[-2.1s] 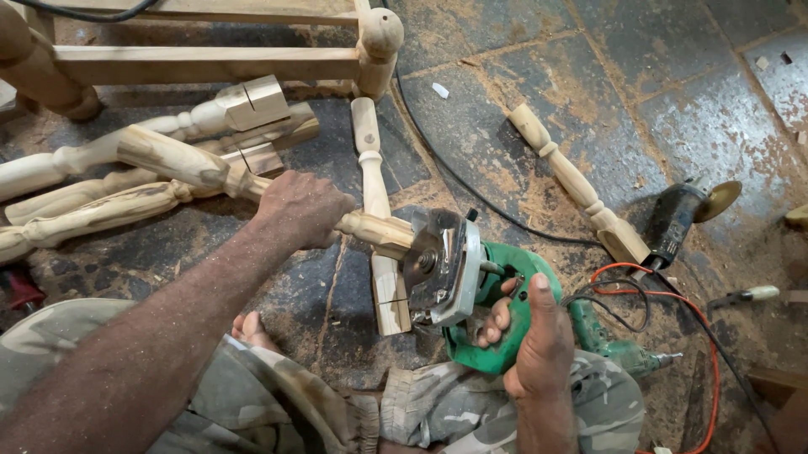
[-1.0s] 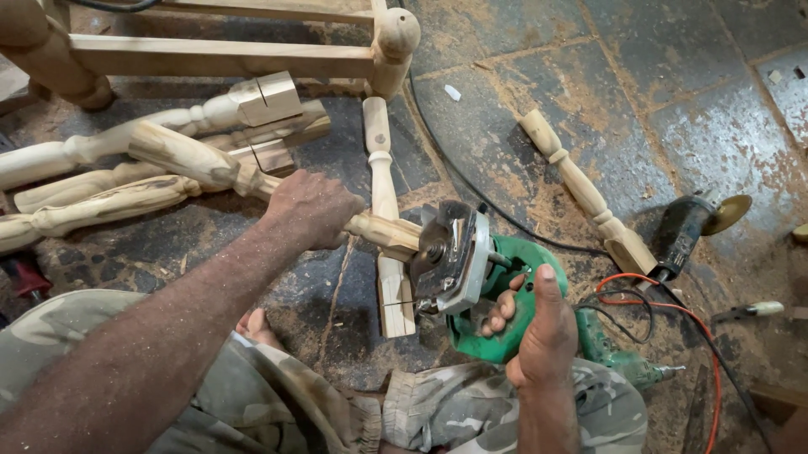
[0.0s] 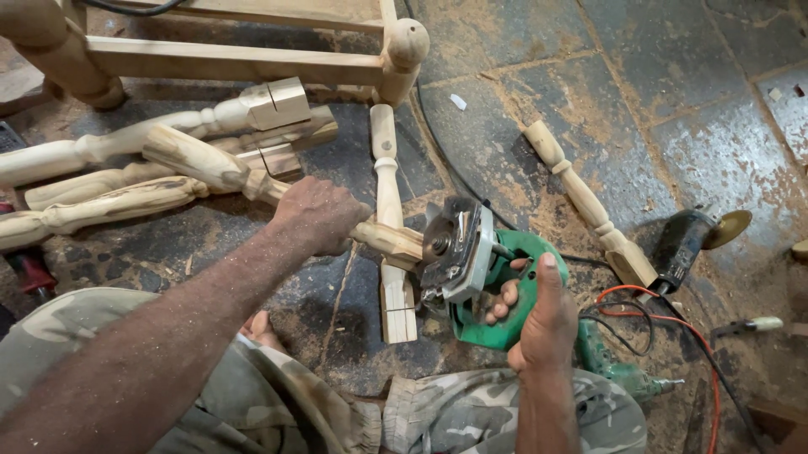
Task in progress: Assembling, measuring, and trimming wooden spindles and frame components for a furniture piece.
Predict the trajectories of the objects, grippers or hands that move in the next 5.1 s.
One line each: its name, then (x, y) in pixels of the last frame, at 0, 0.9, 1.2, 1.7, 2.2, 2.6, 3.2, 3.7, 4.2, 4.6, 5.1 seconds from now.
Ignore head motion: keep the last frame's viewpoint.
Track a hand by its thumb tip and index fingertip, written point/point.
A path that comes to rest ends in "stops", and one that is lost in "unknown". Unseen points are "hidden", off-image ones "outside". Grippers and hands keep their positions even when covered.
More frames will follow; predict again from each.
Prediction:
green handheld circular saw: (492, 277) (599, 241) (748, 349) outside (749, 397) (642, 317) (492, 316) (489, 307) (490, 305) (489, 302) (488, 299)
turned wooden spindle with dark streaks: (285, 195) (183, 137) (163, 149) stops
turned wooden spindle: (588, 203) (588, 203) (588, 203) (588, 203) (495, 195) (322, 239) (288, 203) (296, 201) stops
left hand: (342, 236)/(352, 230) (255, 177)/(282, 146) (393, 193)/(404, 164) (607, 232)/(636, 222) (460, 210)/(488, 198) (335, 245)/(356, 231) (343, 219)/(351, 220) stops
right hand: (553, 258)/(519, 266) (673, 259)/(639, 254) outside/(784, 408) outside outside/(791, 443) (735, 352)/(685, 330) (561, 309)/(523, 313) (561, 299)/(524, 306) (560, 299)/(524, 303) stops

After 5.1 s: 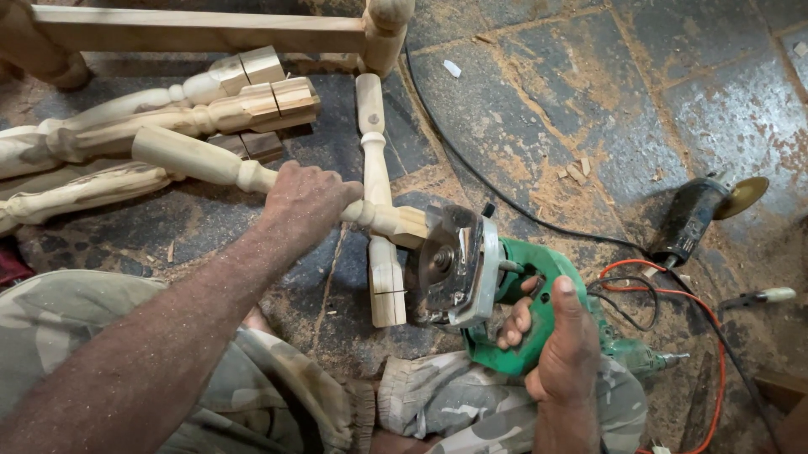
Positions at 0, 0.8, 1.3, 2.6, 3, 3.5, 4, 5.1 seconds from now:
green handheld circular saw: (492, 289) (492, 285) (491, 283) (492, 270) (493, 266) (494, 257) (489, 237) (607, 188)
turned wooden spindle: (283, 184) (283, 185) (281, 186) (281, 190) (280, 190) (280, 191) (283, 192) (324, 210)
left hand: (336, 210)/(348, 204) (332, 208)/(347, 205) (332, 212)/(345, 208) (330, 217)/(343, 209) (330, 215)/(341, 209) (331, 214)/(339, 209) (337, 210)/(342, 211) (340, 241)/(352, 202)
right hand: (570, 282)/(531, 287) (569, 277)/(529, 283) (566, 275)/(529, 285) (560, 261)/(526, 274) (559, 256)/(525, 268) (556, 245)/(525, 259) (546, 222)/(518, 230) (618, 247)/(618, 247)

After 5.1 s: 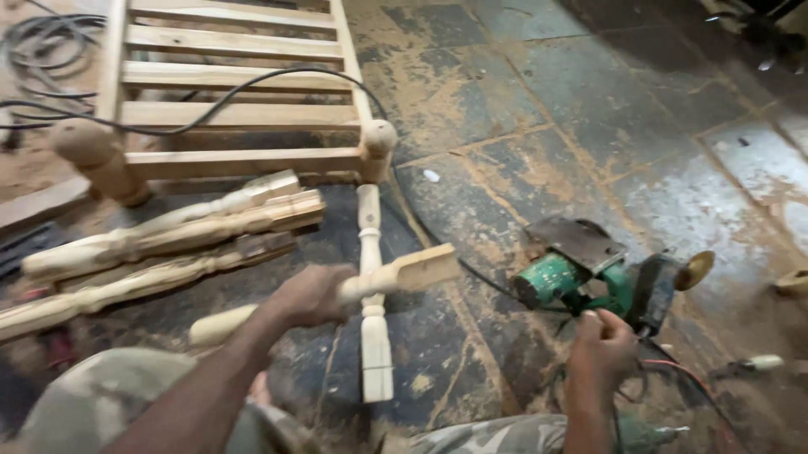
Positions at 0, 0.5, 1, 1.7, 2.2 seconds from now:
turned wooden spindle: (328, 296) (279, 276) (281, 275) (242, 290) (242, 290)
pale turned wooden spindle with a knot: (372, 290) (380, 287) (391, 282) (397, 300) (379, 299)
left hand: (342, 321)/(352, 289) (317, 291)/(308, 252) (314, 298)/(316, 256) (366, 290)/(362, 288) (388, 295)/(389, 296)
right hand: (585, 312)/(587, 312) (382, 398)/(399, 371) (419, 382)/(415, 358) (421, 406)/(408, 385) (358, 428)/(358, 396)

